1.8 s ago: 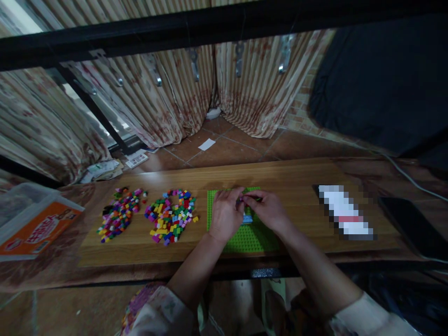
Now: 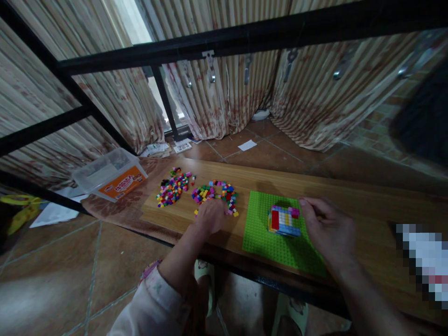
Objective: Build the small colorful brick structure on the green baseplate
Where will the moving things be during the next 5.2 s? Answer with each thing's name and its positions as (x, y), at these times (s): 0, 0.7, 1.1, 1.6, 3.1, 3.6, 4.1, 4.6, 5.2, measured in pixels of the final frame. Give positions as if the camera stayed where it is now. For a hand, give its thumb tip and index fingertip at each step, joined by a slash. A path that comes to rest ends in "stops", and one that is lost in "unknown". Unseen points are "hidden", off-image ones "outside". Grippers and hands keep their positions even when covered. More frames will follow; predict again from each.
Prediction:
small pale brick: hidden (273, 209) (281, 203) (288, 206) (288, 206) hidden hidden hidden hidden
left hand: (226, 213)/(228, 215) (273, 213)/(278, 210) (281, 205)/(286, 205) (287, 206)/(293, 208) (285, 209)/(293, 208) (286, 207)/(293, 208) stops
right hand: (304, 203)/(297, 204) (313, 198)/(303, 200) (321, 196)/(310, 199) (315, 198)/(306, 201) (289, 204)/(284, 202) (294, 202)/(288, 203) (290, 203)/(285, 204) (288, 202)/(284, 205) (293, 200)/(286, 206)

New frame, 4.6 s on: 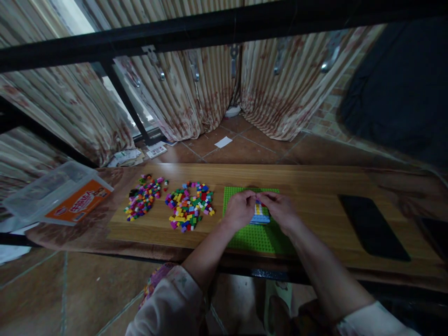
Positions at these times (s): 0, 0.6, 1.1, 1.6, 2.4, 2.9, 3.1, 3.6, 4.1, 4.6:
light pink brick: hidden hidden hidden hidden hidden (240, 200) (245, 199) (253, 198) stops
left hand: (255, 197)/(262, 201) (256, 197)/(262, 200) (256, 198)/(263, 201) (243, 197)/(248, 197) (205, 212)/(208, 214) (243, 202)/(240, 201) (247, 199)/(247, 197) (251, 201)/(256, 199) stops
right hand: (256, 194)/(254, 197) (261, 191)/(256, 198) (262, 192)/(257, 197) (259, 191)/(253, 196) (261, 188)/(255, 193) (265, 185)/(259, 190) (260, 191)/(256, 191) (255, 197)/(252, 198) (257, 197)/(251, 197) (268, 191)/(260, 189)

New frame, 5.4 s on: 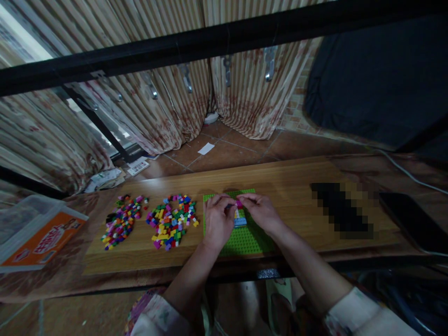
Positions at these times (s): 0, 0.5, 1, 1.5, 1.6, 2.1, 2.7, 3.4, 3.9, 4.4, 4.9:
dark purple brick: hidden hidden hidden hidden hidden hidden hidden (216, 209) (210, 211) (195, 222) (193, 224)
pink brick: hidden hidden hidden hidden hidden hidden hidden (211, 211) (204, 211) (179, 206) (220, 209)
left hand: (234, 206)/(237, 204) (234, 207)/(237, 204) (233, 208)/(237, 204) (232, 209)/(236, 203) (223, 206)/(227, 200) (180, 225)/(187, 228) (186, 224)/(190, 224) (215, 214)/(214, 208) (205, 212)/(206, 205) (180, 206)/(184, 203) (218, 210)/(223, 210)
right hand: (239, 198)/(234, 199) (235, 203)/(233, 199) (235, 203)/(234, 199) (235, 203)/(233, 200) (236, 201)/(235, 197) (237, 197)/(237, 196) (236, 196)/(237, 197) (215, 214)/(210, 211) (211, 211)/(210, 211) (195, 232)/(190, 231) (242, 181)/(242, 181)

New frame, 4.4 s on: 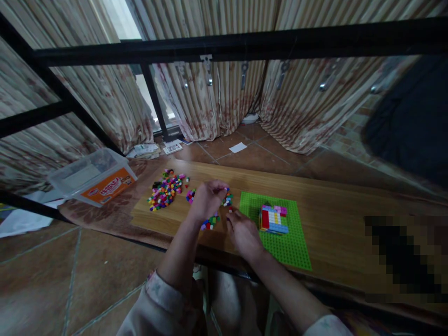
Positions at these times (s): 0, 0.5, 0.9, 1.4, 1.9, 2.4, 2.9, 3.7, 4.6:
pink brick: (226, 191) (266, 207) (278, 208) stops
left hand: (226, 191)/(230, 191) (264, 208)/(270, 209) (275, 210)/(280, 212) (276, 209)/(279, 209) (272, 209)/(277, 208) (272, 209)/(277, 209) (268, 204)/(275, 203) (272, 205)/(278, 212) (211, 214)/(216, 215)
right hand: (230, 220)/(223, 218) (302, 187)/(300, 187) (297, 197)/(294, 196) (290, 202)/(284, 202) (278, 208)/(275, 202) (278, 206)/(274, 203) (288, 200)/(282, 202) (279, 204)/(275, 208) (287, 201)/(284, 202)

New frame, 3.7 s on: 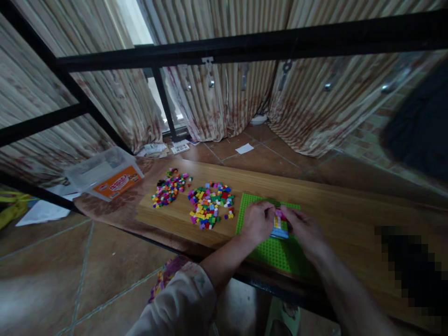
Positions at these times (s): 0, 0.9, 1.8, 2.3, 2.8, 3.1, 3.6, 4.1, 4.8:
purple brick: hidden hidden hidden (243, 200) (272, 206) (270, 209) (271, 209) (270, 209) (268, 209)
left hand: (273, 209)/(279, 215) (211, 214)/(216, 215) (214, 210)/(219, 213) (246, 205)/(248, 200) (271, 209)/(277, 201) (272, 212)/(276, 197) (272, 213)/(276, 196) (272, 209)/(275, 199) (273, 215)/(276, 199)
right hand: (280, 207)/(276, 211) (289, 205)/(286, 206) (289, 205)/(285, 205) (286, 203)/(282, 203) (292, 203)/(286, 203) (292, 205)/(285, 205) (276, 206)/(272, 206) stops

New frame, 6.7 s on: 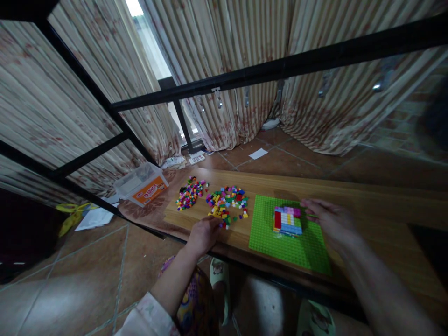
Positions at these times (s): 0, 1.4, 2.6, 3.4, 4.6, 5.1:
lavender brick: hidden (290, 203) (289, 206) (280, 207) stops
left hand: (219, 228)/(225, 225) (284, 205)/(289, 205) (284, 207)/(289, 207) (269, 200)/(275, 198) (278, 211)/(282, 207) (244, 208)/(252, 208)

